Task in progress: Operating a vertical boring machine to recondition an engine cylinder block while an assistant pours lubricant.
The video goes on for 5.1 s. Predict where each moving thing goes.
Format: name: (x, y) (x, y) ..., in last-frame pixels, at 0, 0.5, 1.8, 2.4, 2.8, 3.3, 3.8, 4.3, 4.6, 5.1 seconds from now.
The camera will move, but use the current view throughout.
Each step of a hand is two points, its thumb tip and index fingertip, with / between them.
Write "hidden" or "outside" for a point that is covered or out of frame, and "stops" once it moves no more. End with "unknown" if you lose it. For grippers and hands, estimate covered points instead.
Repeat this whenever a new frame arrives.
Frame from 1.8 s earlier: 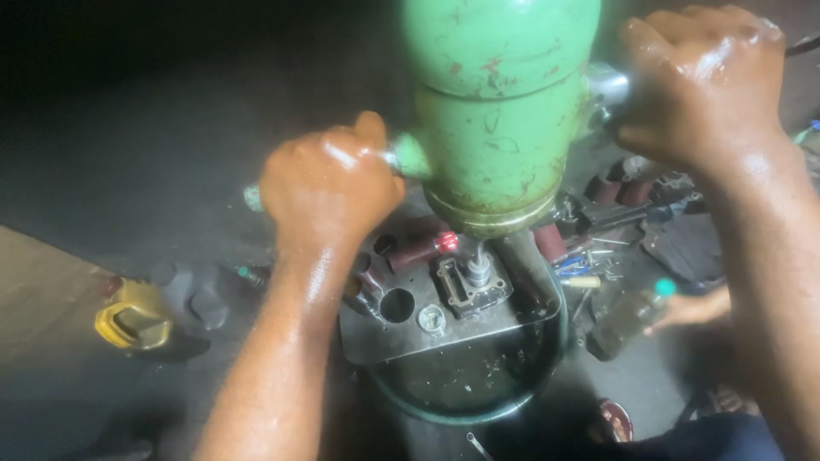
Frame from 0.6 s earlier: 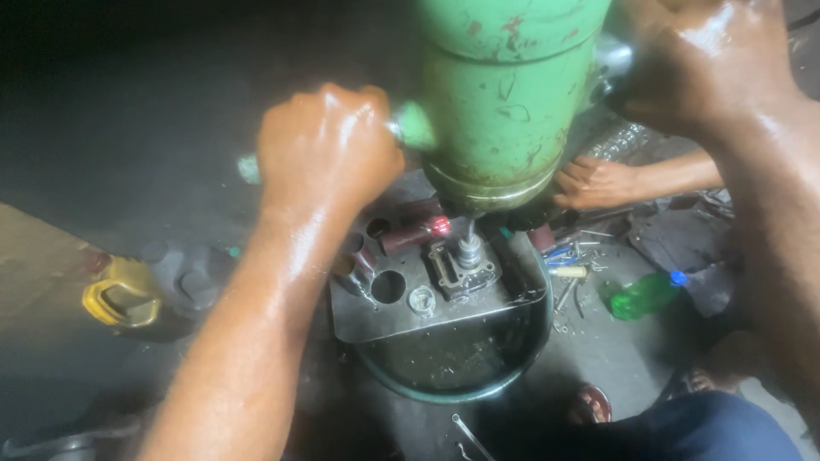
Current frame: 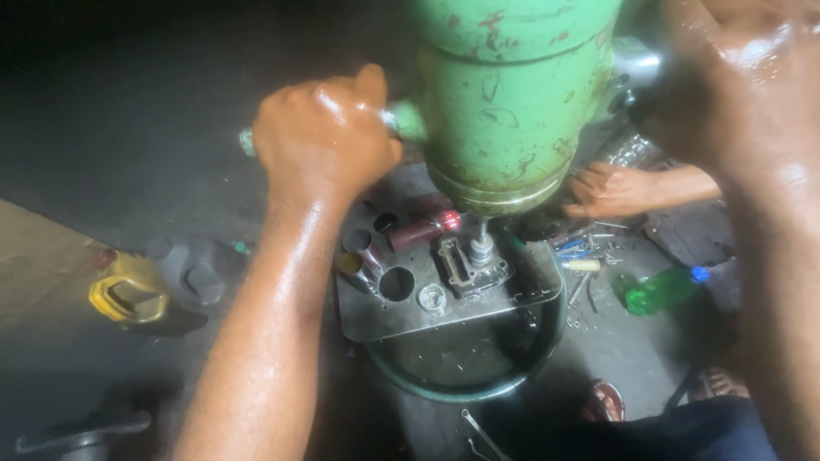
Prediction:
green two-handled boring machine: (509, 79) (520, 106) (527, 99) (537, 122) (527, 85) (534, 70) (498, 76) (552, 14) outside (540, 33)
silver honing tool: (482, 248) (489, 245) (507, 265) (505, 261) (511, 258) (509, 249) (516, 253) (516, 253) (515, 245) (514, 237)
left hand: (376, 130)/(364, 106) (394, 156)/(392, 147) (376, 158)/(376, 148) (416, 190)/(412, 189) (395, 146)/(390, 143) (402, 150)/(395, 145) (369, 83)/(382, 55) (421, 114)/(419, 77) (414, 104)/(415, 49) (510, 268)/(494, 239)
right hand: (650, 80)/(661, 18) (643, 84)/(661, 79) (643, 121)/(664, 83) (617, 109)/(603, 73) (607, 128)/(627, 70) (593, 138)/(614, 49) (600, 214)/(635, 121) (566, 202)/(587, 136) (457, 260)/(482, 238) (526, 245)/(505, 243)

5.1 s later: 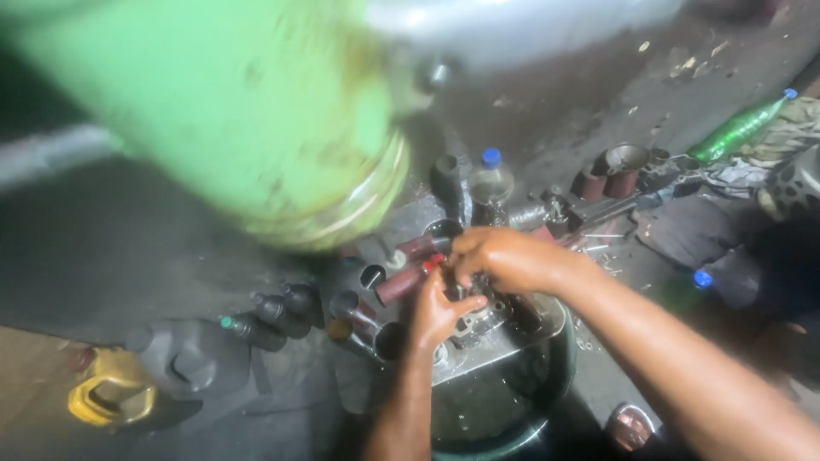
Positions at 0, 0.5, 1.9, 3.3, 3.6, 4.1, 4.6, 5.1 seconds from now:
silver honing tool: (461, 284) (378, 347) hidden hidden (442, 343) stops
small silver piston: (438, 353) hidden hidden (464, 295) (469, 296) (465, 304) (464, 303) (463, 291)
clear blue-capped bottle of dark lubricant: (491, 195) hidden (657, 332) (613, 306) (615, 309) (629, 314) (615, 302) (590, 261)
left hand: (486, 304)/(467, 274) (420, 362)/(395, 355) (467, 302)/(458, 302) (467, 313)/(465, 278) (473, 309)/(465, 283) (462, 272)/(460, 279) (460, 294)/(454, 290) (465, 298)/(464, 276)
right hand: (492, 282)/(467, 284) (491, 228)/(497, 207) (621, 312)/(622, 306) (584, 308)/(569, 279) (591, 311)/(575, 280) (590, 307)/(586, 290) (594, 303)/(580, 276) (587, 291)/(590, 240)

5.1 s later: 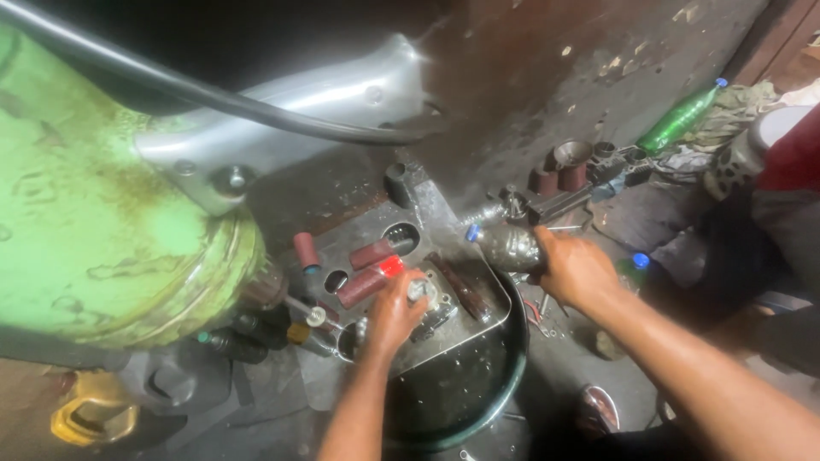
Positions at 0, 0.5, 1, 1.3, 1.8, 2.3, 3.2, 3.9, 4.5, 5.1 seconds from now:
red-topped honing tool: (383, 270) (383, 270) (383, 270) (383, 270) (383, 270) (383, 270) (407, 305) (392, 314) (360, 325) (359, 320)
maroon sandpaper sleeve: (359, 287) (359, 287) (359, 287) (359, 287) (359, 287) (359, 287) (406, 335) (345, 309) stops
small silver piston: (418, 291) (427, 290) (433, 295) hidden hidden hidden hidden (524, 293) hidden hidden
clear blue-capped bottle of dark lubricant: (525, 252) (524, 250) (523, 261) (523, 261) (528, 249) (499, 225) (430, 237) (430, 237) (435, 225) (460, 218)
left hand: (426, 297)/(424, 275) (447, 317)/(427, 292) (438, 301)/(435, 302) (438, 319)/(437, 310) (444, 315)/(439, 304) (442, 312)/(436, 301) (427, 317)/(435, 302) (451, 322)/(424, 280) (404, 299)/(405, 288) (392, 277)/(405, 272)
right hand: (541, 279)/(540, 228) (547, 276)/(544, 231) (549, 280)/(541, 229) (540, 277)/(534, 229) (514, 275)/(527, 229) (483, 241)/(503, 208) (428, 276)/(416, 286) (453, 257)/(450, 257) (455, 234)/(469, 193) (452, 258)/(454, 244)

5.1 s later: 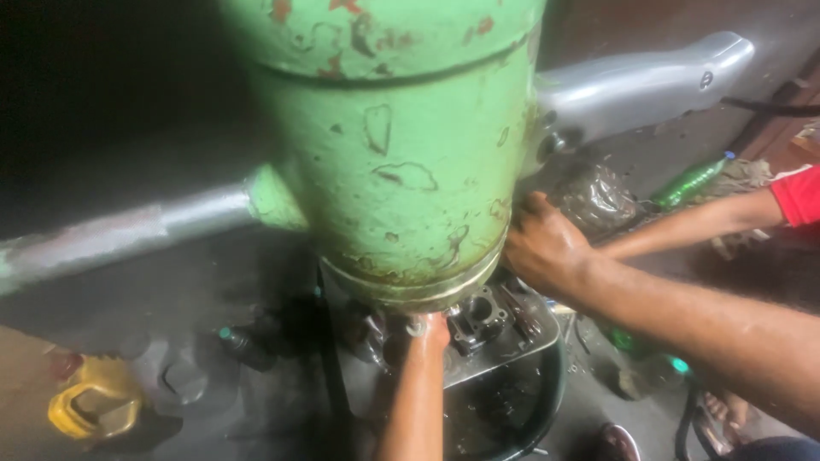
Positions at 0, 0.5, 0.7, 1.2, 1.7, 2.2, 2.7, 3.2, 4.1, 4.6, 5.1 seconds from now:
red-topped honing tool: (451, 306) (454, 300) (453, 286) (458, 294) (470, 290) (469, 286) (477, 313) (491, 332) (498, 334) (471, 272) (486, 305)
clear blue-capped bottle of dark lubricant: (564, 218) (588, 225) (593, 223) (608, 220) (621, 214) (585, 239) (514, 241) (511, 230) stops
left hand: (425, 281)/(434, 279) (444, 266)/(449, 264) (459, 285)/(437, 262) (458, 279)/(437, 265) (463, 276)/(456, 266) (475, 286)/(454, 258) (499, 324)/(470, 278) (504, 331)/(503, 314) (479, 330)/(496, 311) (489, 275)/(472, 263) (503, 315)/(492, 289)
right hand: (523, 261)/(522, 248) (535, 255)/(509, 225) (536, 253)/(542, 246) (546, 260)/(547, 245) (552, 263)/(556, 248) (593, 265)/(588, 222) (496, 258)/(517, 220) (525, 305)/(496, 284) (506, 314)/(506, 307) (556, 258)/(570, 225) (561, 247)/(574, 212)

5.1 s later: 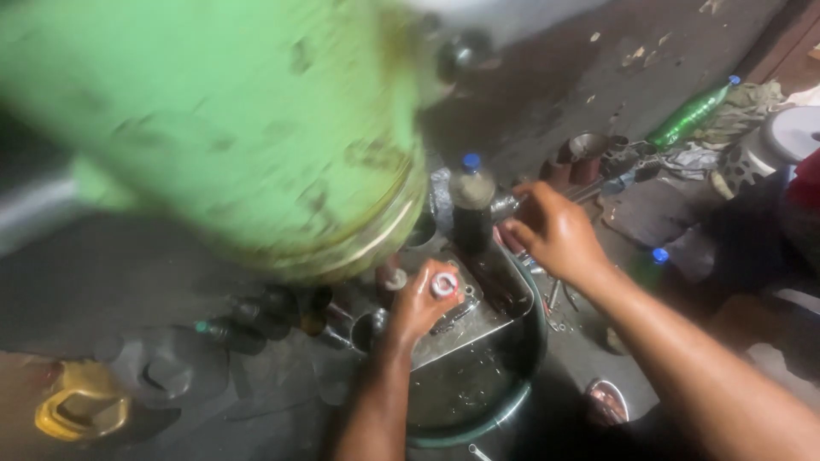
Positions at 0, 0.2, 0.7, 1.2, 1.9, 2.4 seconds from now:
green two-handled boring machine: (250, 115) (250, 115) (250, 115) (250, 115) (250, 115) (305, 85)
red-topped honing tool: (445, 289) (435, 279) (424, 277) (433, 279) (421, 300) (407, 326)
left hand: (463, 298)/(451, 272) (450, 287)/(443, 255) (453, 297)/(420, 248) (446, 288)/(430, 280) (455, 296)/(409, 260) (402, 245)/(381, 191)
right hand: (508, 226)/(520, 189) (444, 278)/(446, 245) (418, 283)/(434, 274) (426, 283)/(447, 261) (439, 302)/(430, 294) (452, 133)/outside

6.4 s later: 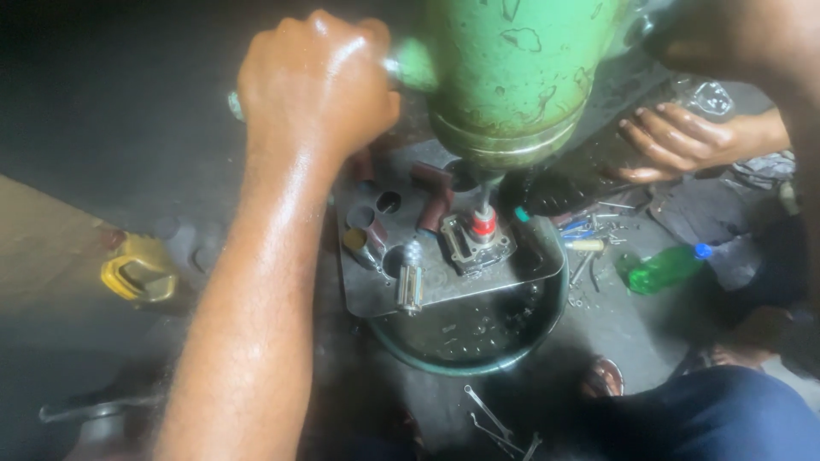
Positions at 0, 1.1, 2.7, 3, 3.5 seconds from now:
green two-handled boring machine: (512, 58) (501, 64) (504, 72) (511, 77) (510, 54)
left hand: (371, 89)/(363, 65) (384, 115)/(377, 103) (377, 118)/(363, 91) (393, 129)/(381, 114) (394, 114)/(389, 108)
right hand: (754, 43)/(763, 42) (628, 61)/(627, 26) unknown

